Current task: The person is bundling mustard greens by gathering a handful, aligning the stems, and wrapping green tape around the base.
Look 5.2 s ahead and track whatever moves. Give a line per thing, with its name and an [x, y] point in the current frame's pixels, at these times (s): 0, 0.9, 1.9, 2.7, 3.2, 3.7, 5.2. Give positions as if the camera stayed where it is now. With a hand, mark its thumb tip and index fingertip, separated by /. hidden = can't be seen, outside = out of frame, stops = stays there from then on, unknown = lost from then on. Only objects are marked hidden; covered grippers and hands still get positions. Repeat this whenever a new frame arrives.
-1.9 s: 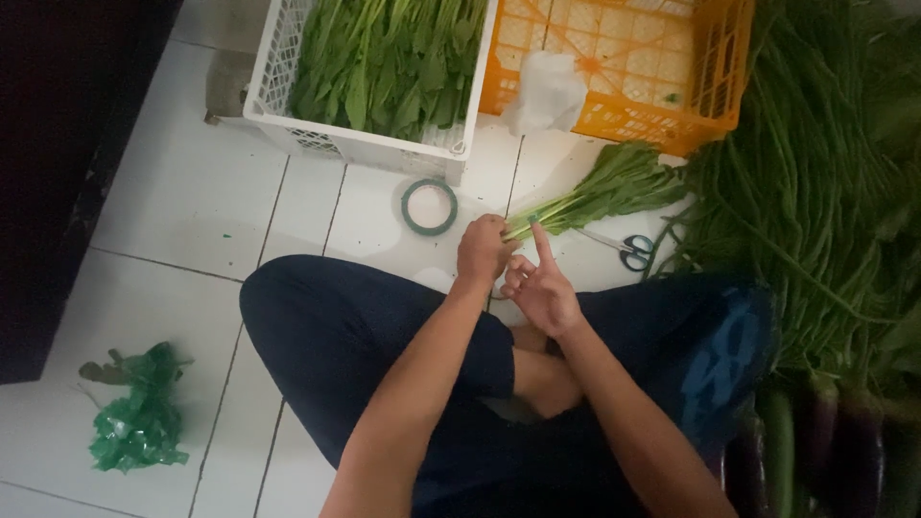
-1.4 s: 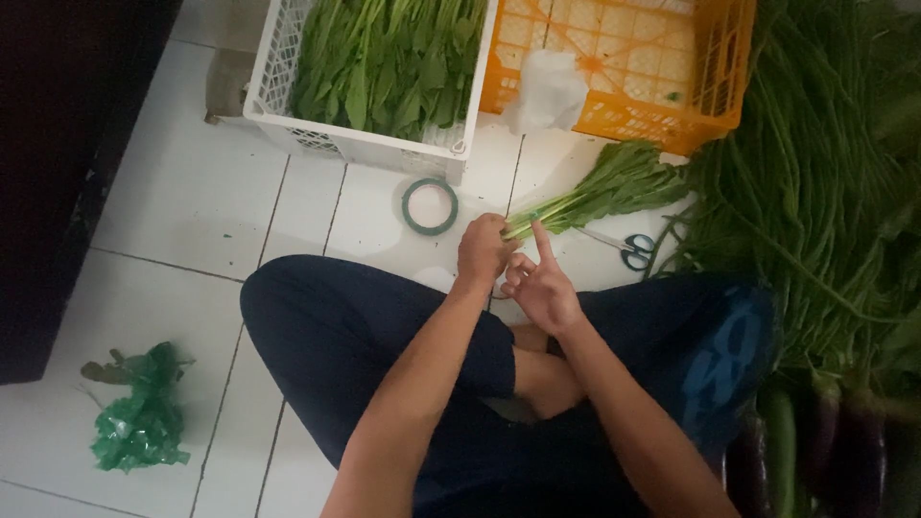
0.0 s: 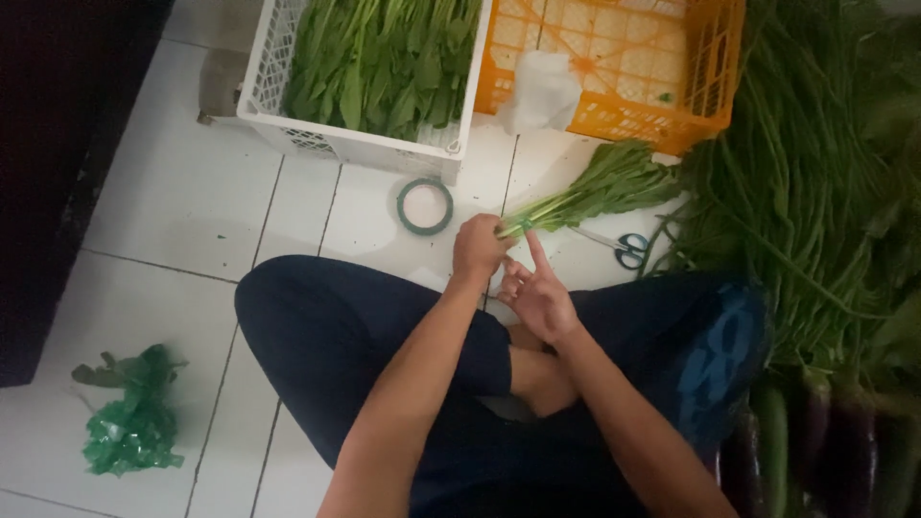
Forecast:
left hand: [511, 241]/[502, 232] [510, 238]/[505, 216] [503, 234]/[501, 201] [507, 229]/[510, 206] [503, 228]/[506, 208] [503, 224]/[501, 207] [505, 230]/[491, 202]
right hand: [523, 287]/[530, 228] [530, 296]/[530, 239] [520, 292]/[527, 239] [518, 285]/[525, 235] [517, 280]/[523, 234] [509, 282]/[535, 244] [529, 264]/[529, 237]

